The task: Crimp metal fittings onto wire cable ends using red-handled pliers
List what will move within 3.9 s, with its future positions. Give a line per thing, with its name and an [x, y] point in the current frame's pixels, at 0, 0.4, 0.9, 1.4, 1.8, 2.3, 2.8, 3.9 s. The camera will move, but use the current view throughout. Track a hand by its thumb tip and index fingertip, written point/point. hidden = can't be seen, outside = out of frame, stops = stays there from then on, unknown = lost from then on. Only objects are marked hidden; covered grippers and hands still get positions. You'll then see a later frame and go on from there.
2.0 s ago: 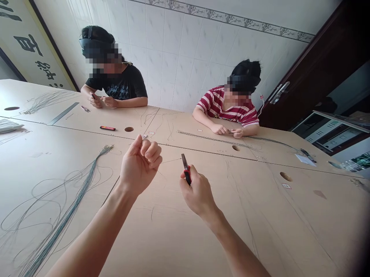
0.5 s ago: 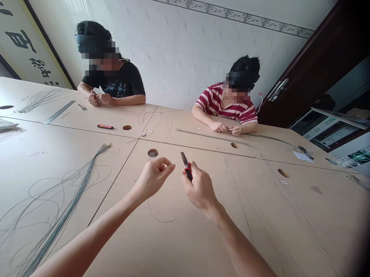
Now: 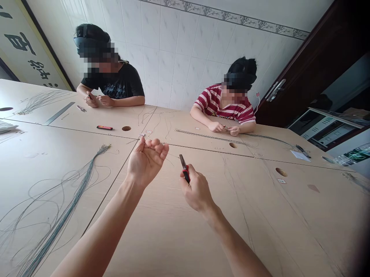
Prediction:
red and black pliers: [185, 168] [190, 166] [185, 168] [185, 168] [184, 168] [191, 166] [193, 168] [216, 171]
thin wire cable: [165, 159] [169, 165] [152, 205] [152, 206] [153, 205] [173, 171] [174, 172] [186, 175]
left hand: [145, 138]/[147, 147] [165, 142]/[172, 160] [177, 153]/[172, 173] [176, 154]/[169, 174] [176, 161]/[176, 170] [175, 166]/[173, 174] [178, 168]/[176, 176] [175, 171]/[176, 169]
right hand: [184, 176]/[185, 179] [187, 174]/[188, 177] [186, 176]/[187, 177] [185, 176]/[188, 178] [183, 177]/[184, 177] [181, 168]/[180, 168] [181, 171]/[184, 176] [205, 174]/[209, 179]

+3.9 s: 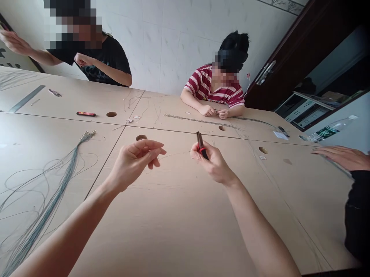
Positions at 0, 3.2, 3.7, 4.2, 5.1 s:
red and black pliers: [202, 148] [203, 127] [205, 125] [206, 122] [185, 132]
thin wire cable: [173, 155] [215, 161] [215, 164] [216, 169] hidden
right hand: [192, 152]/[195, 157] [202, 132]/[203, 131] unknown

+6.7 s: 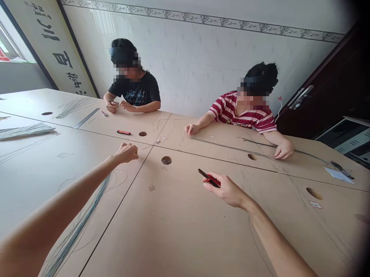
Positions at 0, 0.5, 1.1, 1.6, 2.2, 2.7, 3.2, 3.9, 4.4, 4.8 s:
red and black pliers: [210, 178] [176, 161] [156, 160] [159, 159] [170, 149] [193, 139] [234, 127] [272, 126] [209, 153] [209, 155]
thin wire cable: [119, 183] [124, 175] [122, 179] [123, 176] [130, 163] [141, 154] [151, 151] [245, 209] [203, 213] [208, 217]
left hand: [142, 154]/[141, 152] [146, 157]/[144, 160] [150, 167]/[145, 171] [124, 154]/[123, 151] [127, 171]/[119, 162] [126, 171]/[120, 162] [127, 171]/[120, 162] [125, 168]/[118, 158] [117, 151]/[114, 139] [200, 161]/[204, 156]
right hand: [204, 183]/[206, 185] [169, 167]/[170, 166] [148, 168]/[150, 166] [152, 167]/[154, 164] [163, 155]/[164, 153] [182, 143]/[184, 140] [217, 130]/[220, 127] [247, 129]/[254, 126] [196, 159]/[198, 157] [197, 159]/[197, 157]

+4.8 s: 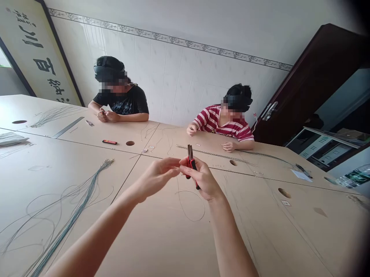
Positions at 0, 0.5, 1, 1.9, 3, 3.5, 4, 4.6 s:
thin wire cable: [191, 220] [182, 213] [167, 212] stops
left hand: [183, 167]/[187, 164] [187, 167]/[186, 167] [179, 165]/[176, 173] [174, 161]/[170, 168] [176, 167]/[173, 176] stops

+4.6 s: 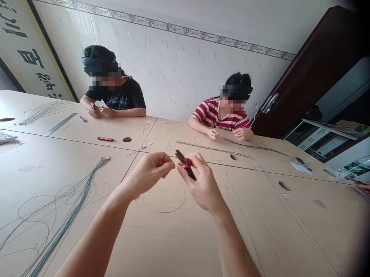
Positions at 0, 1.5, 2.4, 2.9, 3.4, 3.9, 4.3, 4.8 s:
red and black pliers: [187, 165] [187, 166] [190, 164] stops
left hand: [175, 164]/[171, 172] [174, 165]/[170, 174] [177, 163]/[175, 172] [178, 162]/[176, 170] [178, 164]/[176, 173] [180, 160]/[180, 167] [179, 160]/[175, 170] [176, 159]/[174, 170]

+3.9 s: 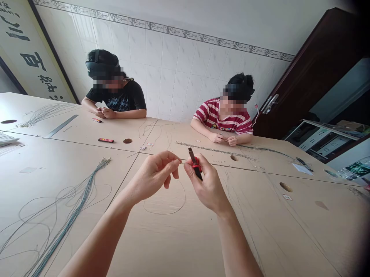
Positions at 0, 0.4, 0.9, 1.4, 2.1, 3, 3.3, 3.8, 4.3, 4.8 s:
red and black pliers: [195, 165] [194, 166] [193, 166] [193, 166] [194, 164] [199, 167] [199, 167] [198, 168] [202, 167] [206, 165]
thin wire cable: [165, 214] [165, 214] [165, 214] [166, 213] [166, 213] [166, 214] [166, 215] [167, 215] [169, 216] [161, 204]
left hand: [181, 161]/[181, 168] [179, 162]/[176, 171] [177, 160]/[175, 171] [177, 163]/[175, 172] [179, 161]/[178, 170] [181, 154]/[183, 165] [187, 163]/[190, 164] [186, 162]/[186, 169] [184, 160]/[193, 164] [151, 134]/[153, 165]
right hand: [186, 164]/[188, 169] [184, 166]/[187, 170] [184, 166]/[184, 168] [185, 166]/[187, 170] [186, 163]/[188, 168] [190, 164]/[191, 166] [190, 165]/[190, 167] [189, 166]/[188, 168] [193, 164]/[193, 167] [197, 163]/[198, 168]

